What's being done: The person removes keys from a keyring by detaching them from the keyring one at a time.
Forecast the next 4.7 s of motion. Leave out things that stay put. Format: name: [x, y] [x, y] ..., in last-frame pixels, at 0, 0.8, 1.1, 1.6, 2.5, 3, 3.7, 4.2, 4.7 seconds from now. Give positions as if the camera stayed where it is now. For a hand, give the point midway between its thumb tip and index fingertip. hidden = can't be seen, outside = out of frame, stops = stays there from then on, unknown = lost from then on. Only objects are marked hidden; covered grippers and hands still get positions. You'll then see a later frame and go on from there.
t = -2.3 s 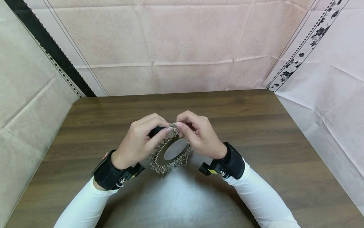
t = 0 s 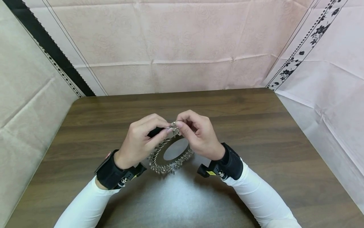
large metal key organizer ring: [172, 151] [172, 151] [173, 153] [174, 151] [181, 146] [187, 142] [189, 139] [191, 137] [191, 142]
left hand: [170, 130] [169, 132] [168, 134] [169, 132] [169, 127] [160, 119] stops
right hand: [175, 125] [173, 130] [171, 132] [172, 129] [181, 122] [185, 118] [189, 114] [192, 113] [192, 118]

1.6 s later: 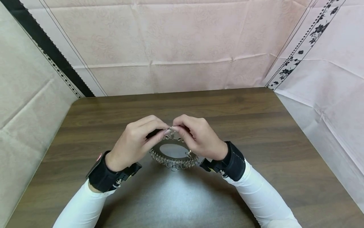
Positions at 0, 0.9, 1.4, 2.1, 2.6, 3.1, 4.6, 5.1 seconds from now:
large metal key organizer ring: [173, 151] [180, 146] [186, 142] [188, 140] [190, 138] [191, 142] [186, 147] [185, 144]
key with black tag: [154, 133] [154, 129] [157, 125] [157, 126] [157, 125] [159, 126] hidden hidden
left hand: [168, 132] [168, 127] [159, 119] [159, 119] [158, 119] [158, 121] [167, 124] [176, 130]
right hand: [171, 129] [180, 122] [184, 119] [188, 114] [191, 113] [191, 118] [188, 126] [190, 119]

